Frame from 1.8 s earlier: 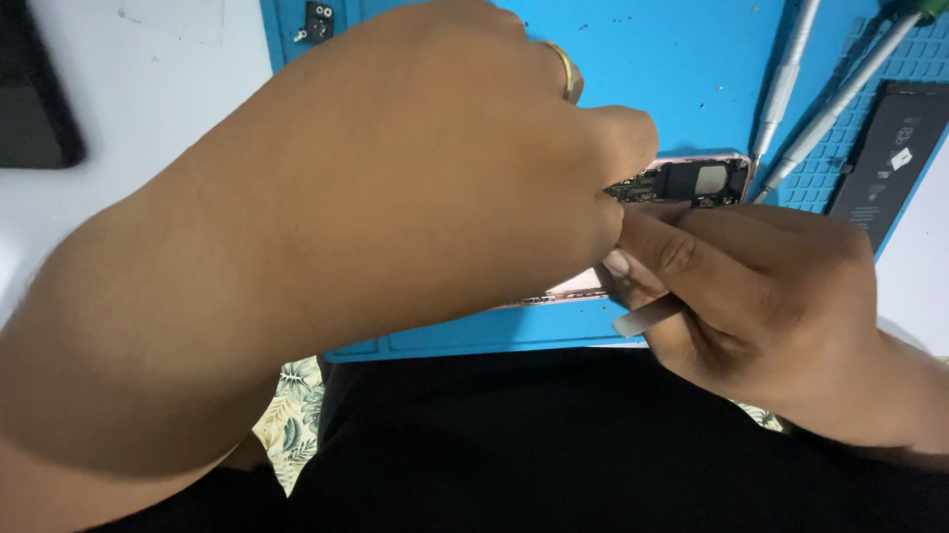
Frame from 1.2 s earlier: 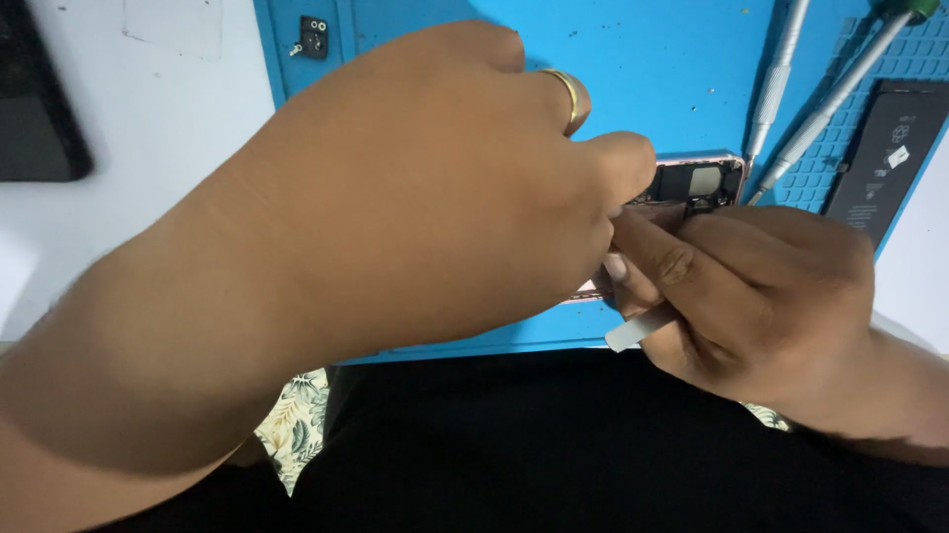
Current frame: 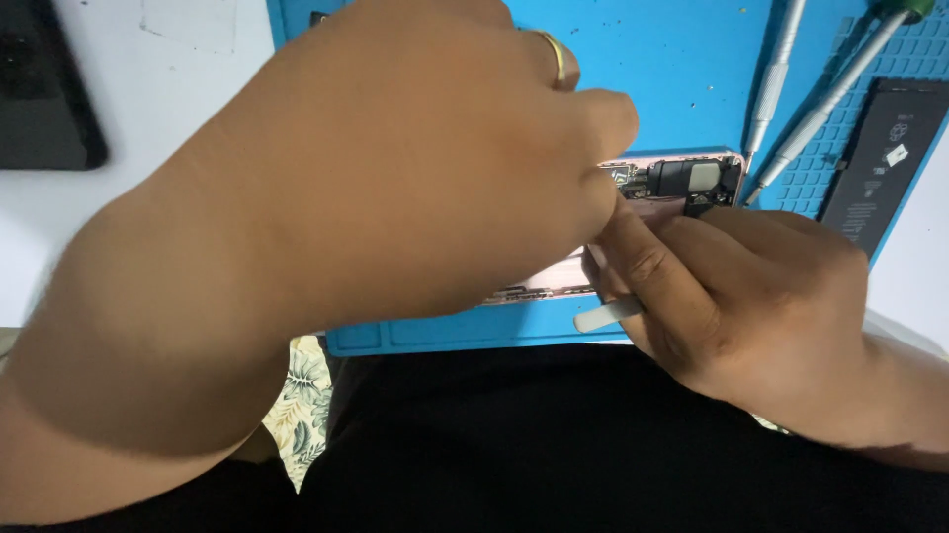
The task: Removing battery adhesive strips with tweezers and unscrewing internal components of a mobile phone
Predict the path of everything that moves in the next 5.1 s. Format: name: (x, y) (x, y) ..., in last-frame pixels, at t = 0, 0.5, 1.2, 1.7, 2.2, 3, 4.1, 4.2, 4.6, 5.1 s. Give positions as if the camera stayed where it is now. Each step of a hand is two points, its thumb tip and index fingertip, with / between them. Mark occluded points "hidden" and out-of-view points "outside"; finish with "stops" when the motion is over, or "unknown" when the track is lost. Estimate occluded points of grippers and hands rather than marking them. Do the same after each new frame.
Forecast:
pink opened phone chassis: (630, 207) (583, 237) (585, 233) (553, 223) (549, 226) (557, 223) (558, 211) (561, 211) (573, 207) (539, 202)
metal tweezers: (612, 312) (624, 310) (665, 307) (516, 312) (518, 351) (487, 335) (493, 330) (488, 332) (519, 346) (517, 277)
left hand: (500, 182)/(449, 238) (496, 112)/(460, 159) (486, 150)/(466, 133) (472, 156)/(484, 140) (481, 191)/(459, 154) (492, 199)/(484, 163) (487, 199)/(473, 161) (498, 201)/(453, 167) (498, 194)/(460, 170) (453, 167)/(405, 167)
right hand: (608, 243)/(595, 195) (616, 246)/(612, 196) (651, 307)/(618, 232) (523, 328)/(500, 241) (528, 341)/(492, 276) (490, 281)/(481, 263) (490, 291)/(473, 270) (487, 298)/(470, 268) (533, 349)/(493, 257) (515, 262)/(495, 213)

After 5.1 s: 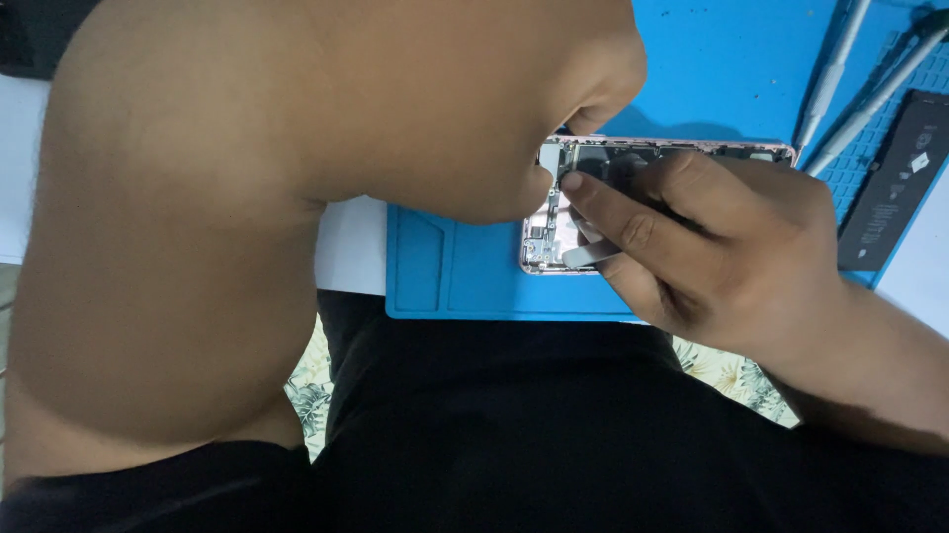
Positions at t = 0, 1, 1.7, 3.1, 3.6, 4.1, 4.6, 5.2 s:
pink opened phone chassis: (630, 181) (626, 178) (616, 178) (601, 177) (658, 211) (672, 212) (668, 210) (695, 213)
metal tweezers: (595, 253) (597, 253) (599, 256) (575, 233) (918, 162) (799, 193) (744, 202) (719, 219)
left hand: (543, 145)/(515, 135) (528, 158)/(531, 136) (537, 162)/(536, 139) (522, 130)/(505, 142) (550, 178)/(499, 139) (598, 190)/(606, 153) (584, 147)/(589, 141) (646, 151)/(614, 195)
right hand: (594, 239)/(579, 191) (609, 226)/(580, 198) (612, 237)/(583, 179) (586, 215)/(572, 171) (822, 140)/(821, 82) (772, 188)/(769, 147) (725, 206)/(728, 159) (724, 216)/(715, 176)

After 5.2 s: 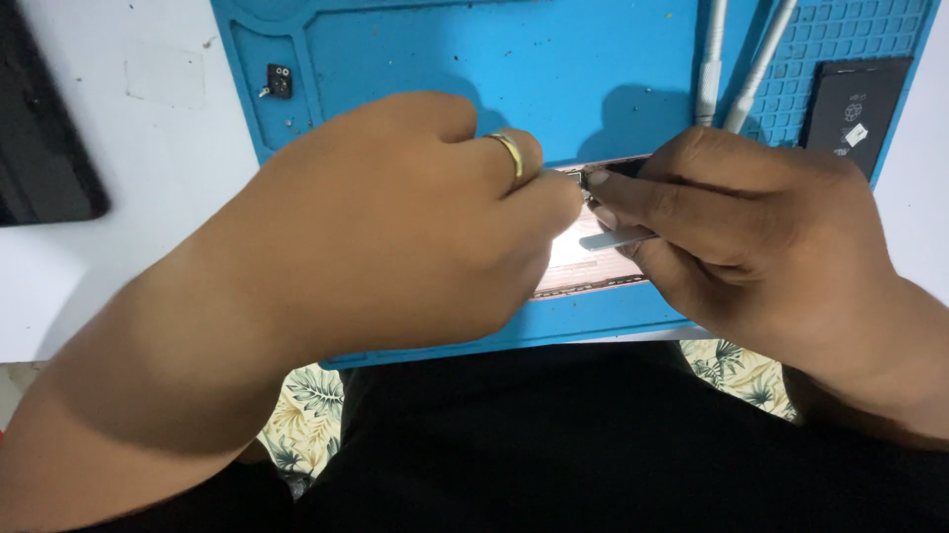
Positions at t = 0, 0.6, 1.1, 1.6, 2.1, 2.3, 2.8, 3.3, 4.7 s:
pink opened phone chassis: (578, 240) (574, 242) (567, 245) (561, 243) (559, 242) (560, 245) (567, 250) (563, 244) (549, 238)
metal tweezers: (618, 237) (620, 235) (617, 237) (614, 235) (616, 230) (615, 231) (611, 233) (613, 228) (573, 277)
left hand: (507, 191)/(479, 240) (487, 183)/(465, 233) (491, 198)/(480, 234) (474, 222)/(460, 249) (511, 226)/(441, 238) (507, 214)/(434, 250) (523, 213)/(445, 255) (482, 175)/(425, 245) (493, 234)/(422, 255)
right hand: (626, 231)/(603, 195) (615, 221)/(603, 195) (616, 228)/(605, 195) (610, 220)/(605, 199) (608, 213)/(607, 198) (611, 210)/(606, 199) (617, 216)/(607, 199) (614, 219)/(608, 193) (585, 271)/(562, 216)

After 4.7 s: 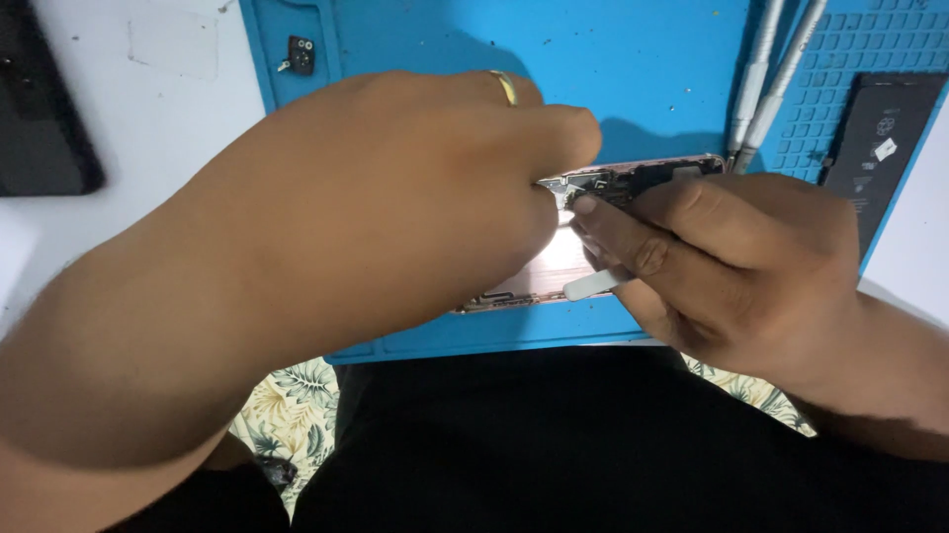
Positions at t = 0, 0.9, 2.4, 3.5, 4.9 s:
pink opened phone chassis: (578, 240) (580, 225) (622, 197) (620, 225) (618, 177)
metal tweezers: (601, 281) (590, 276) (618, 306) (681, 239) (610, 269)
left hand: (518, 233)/(445, 251) (474, 196)/(433, 248) (522, 206)/(476, 226) (501, 172)/(499, 243) (554, 188)/(492, 253)
right hand: (614, 276)/(592, 217) (593, 275)/(600, 201) (618, 305)/(617, 213) (638, 224)/(625, 187) (609, 223)/(597, 197)

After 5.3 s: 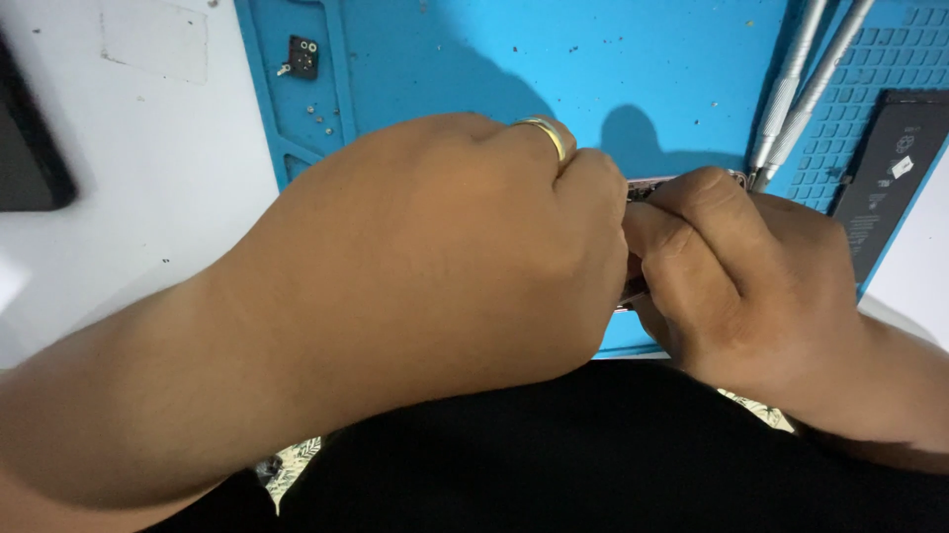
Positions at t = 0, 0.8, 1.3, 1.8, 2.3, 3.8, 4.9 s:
pink opened phone chassis: (645, 190) (652, 189) (661, 219) (656, 219) (657, 214) (679, 207) (578, 273)
metal tweezers: (635, 286) (637, 288) (617, 356) (613, 343) (609, 330) (622, 325) (745, 260)
left hand: (533, 208)/(510, 275) (570, 224)/(531, 257) (576, 237)/(517, 260) (553, 225)/(515, 260) (553, 237)/(521, 249) (609, 253)/(559, 254) (467, 189)/(434, 254)
right hand: (646, 229)/(626, 208) (652, 248)/(627, 218) (603, 320)/(612, 248) (599, 321)/(610, 240) (597, 303)/(604, 227) (607, 345)/(610, 241) (727, 241)/(706, 191)

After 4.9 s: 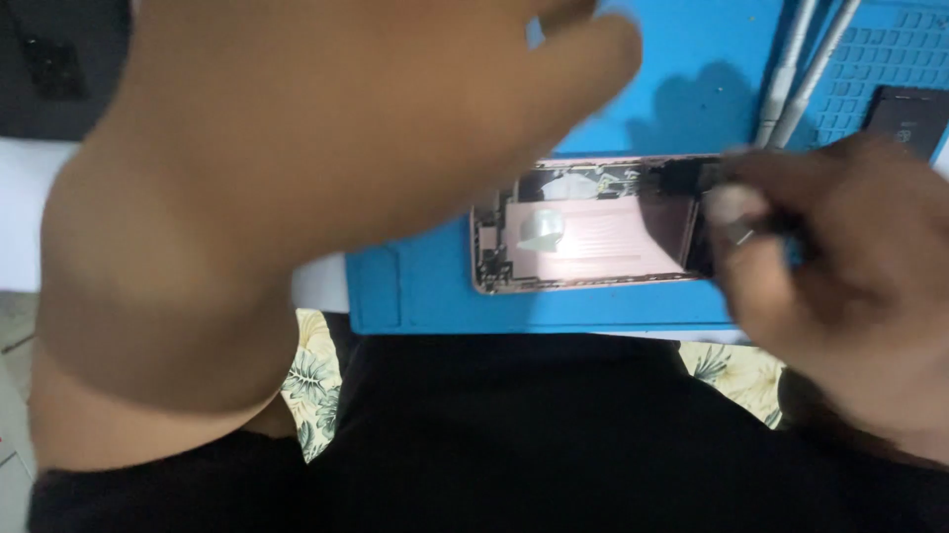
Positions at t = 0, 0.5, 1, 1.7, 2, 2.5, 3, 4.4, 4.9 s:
pink opened phone chassis: (596, 222) (580, 232) (572, 222) (580, 231) (581, 238) (589, 262) (596, 260) (605, 199) (599, 199)
metal tweezers: (749, 231) (597, 251) (587, 241) (589, 242) (609, 257) (640, 172) (613, 133) (712, 119) (676, 128)
left hand: (503, 146)/(471, 200) (423, 178)/(437, 219) (515, 277)/(476, 194) (511, 363)/(470, 261) (533, 369)/(466, 271) (479, 305)/(485, 323) (503, 328)/(477, 338) unknown
right hand: (733, 211)/(715, 171) (586, 254)/(584, 196) (576, 252)/(573, 185) (576, 246)/(571, 187) (569, 260)/(586, 176) (630, 188)/(610, 138) (597, 170)/(650, 171) (695, 155)/(725, 44) (676, 165)/(715, 55)

